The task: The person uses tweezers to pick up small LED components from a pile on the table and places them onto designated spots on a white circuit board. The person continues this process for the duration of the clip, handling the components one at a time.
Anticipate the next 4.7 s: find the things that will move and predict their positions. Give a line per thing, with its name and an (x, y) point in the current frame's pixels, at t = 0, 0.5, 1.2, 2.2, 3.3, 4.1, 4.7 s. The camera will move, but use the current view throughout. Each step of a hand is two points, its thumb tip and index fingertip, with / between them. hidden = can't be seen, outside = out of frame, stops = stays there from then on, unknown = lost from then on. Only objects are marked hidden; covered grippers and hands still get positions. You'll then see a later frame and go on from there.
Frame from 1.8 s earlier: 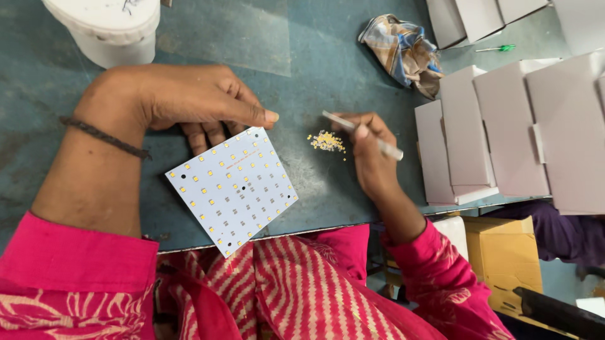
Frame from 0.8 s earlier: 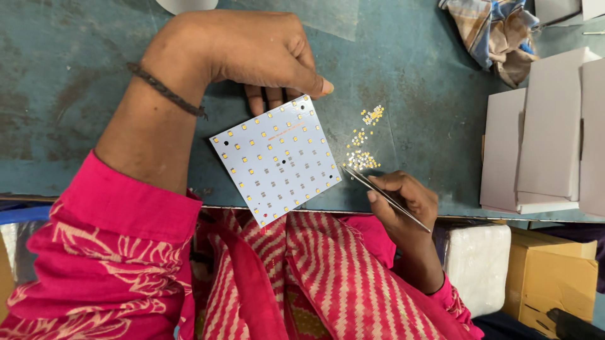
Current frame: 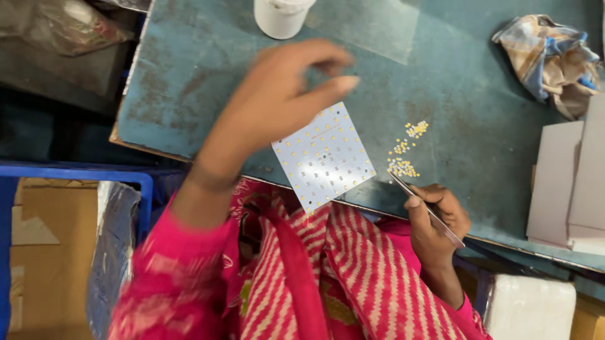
metal tweezers: (426, 209) (441, 215) (384, 223) (368, 219) (352, 228) (352, 227) (364, 231)
left hand: (351, 81)/(344, 58) (250, 142)/(240, 102) (323, 94)/(333, 83) (411, 62)/(400, 44) (406, 68)/(396, 46) (405, 71)/(394, 49) (404, 73)/(394, 49)
right hand: (413, 193)/(415, 192) (440, 205)/(433, 222) (366, 211)/(368, 207) (347, 210)/(356, 203) (332, 219)/(344, 214) (332, 219)/(343, 212) (346, 222)/(352, 212)

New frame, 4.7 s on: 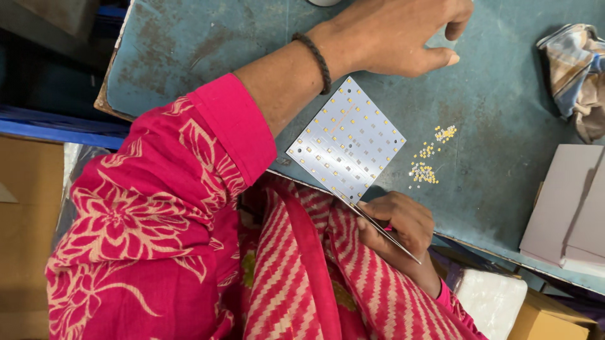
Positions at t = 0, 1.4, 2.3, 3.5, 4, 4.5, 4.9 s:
metal tweezers: (378, 227) (377, 227) (386, 233) (456, 215) (450, 216) (402, 233) (392, 230)
left hand: (450, 61)/(446, 30) (450, 61)/(447, 32) (448, 61)/(445, 30) (446, 66)/(446, 40) (444, 73)/(445, 46) (443, 67)/(440, 39) (445, 68)/(443, 39)
right hand: (359, 215)/(367, 205) (357, 213)/(366, 206) (368, 220)/(378, 215) (443, 197)/(448, 196) (434, 198)/(442, 193) (383, 223)/(392, 217) (372, 218)/(381, 211)

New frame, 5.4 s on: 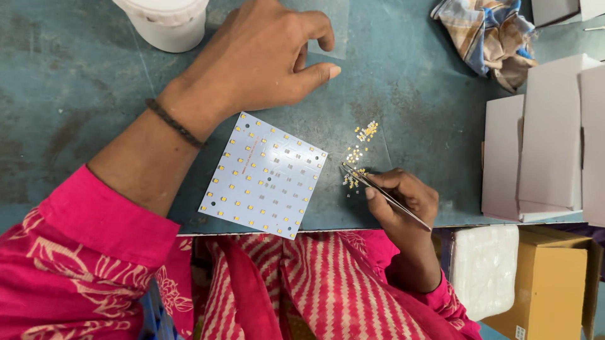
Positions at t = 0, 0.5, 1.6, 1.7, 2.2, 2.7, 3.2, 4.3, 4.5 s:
metal tweezers: (387, 197) (387, 198) (391, 193) (395, 186) (390, 189) (375, 193) (348, 207) (398, 183) (392, 193)
right hand: (369, 187)/(375, 181) (368, 188)/(376, 181) (365, 179)/(369, 173) (374, 171)/(377, 165) (369, 173)/(374, 168) (355, 184)/(360, 178) (324, 203)/(332, 194) (380, 173)/(385, 166) (373, 178)/(378, 175)

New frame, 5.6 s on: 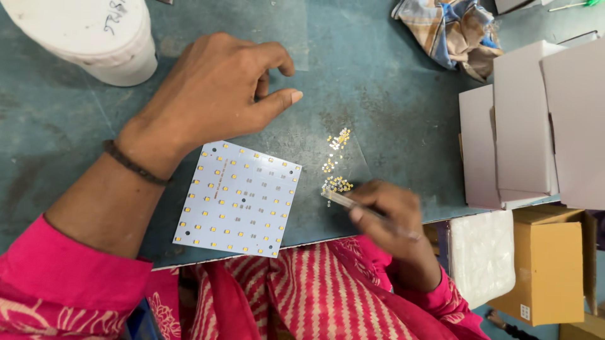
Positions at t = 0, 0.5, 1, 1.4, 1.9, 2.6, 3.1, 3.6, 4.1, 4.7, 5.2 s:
metal tweezers: (370, 214) (383, 186) (383, 184) (336, 228) (310, 248) (380, 192) (379, 192) (302, 223) (295, 230) (375, 200) (361, 199)
right hand: (351, 211)/(354, 201) (367, 173)/(371, 169) (367, 173)/(370, 166) (313, 223)/(320, 215) (287, 246)/(290, 236) (361, 184)/(369, 180) (360, 184)/(366, 179) (280, 220)/(286, 212) (275, 229)/(278, 218) (355, 192)/(363, 187) (343, 195)/(350, 184)

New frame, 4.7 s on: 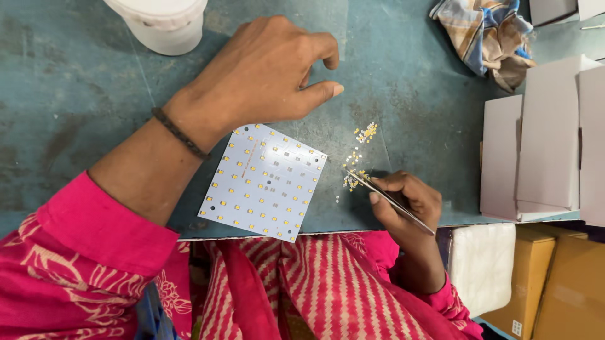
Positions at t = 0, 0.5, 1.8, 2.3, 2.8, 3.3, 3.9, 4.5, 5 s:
metal tweezers: (391, 202) (378, 199) (379, 194) (349, 171) (342, 168) (408, 170) (393, 171) (396, 172) (347, 197)
right hand: (372, 192)/(380, 188) (359, 193)/(368, 184) (362, 189)/(367, 176) (327, 172)/(326, 159) (319, 168)/(320, 155) (391, 151)/(401, 146) (375, 157)/(380, 153) (374, 159)/(380, 154) (328, 192)/(333, 181)

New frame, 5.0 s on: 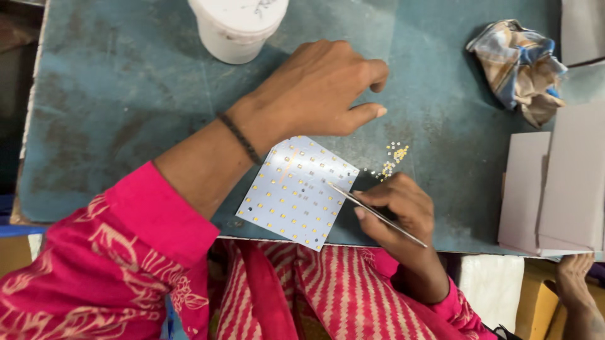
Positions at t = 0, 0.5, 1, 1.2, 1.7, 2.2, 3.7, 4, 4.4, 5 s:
metal tweezers: (377, 214) (371, 210) (424, 191) (421, 190) (421, 189) (391, 205) (406, 199) (407, 199) (372, 209) (359, 202)
right hand: (358, 207)/(365, 198) (349, 203)/(355, 194) (406, 176)/(415, 170) (404, 176)/(412, 168) (402, 176)/(411, 167) (370, 201)/(377, 191) (387, 189)/(398, 183) (388, 190)/(398, 183) (352, 201)/(358, 192) (338, 199)/(344, 185)

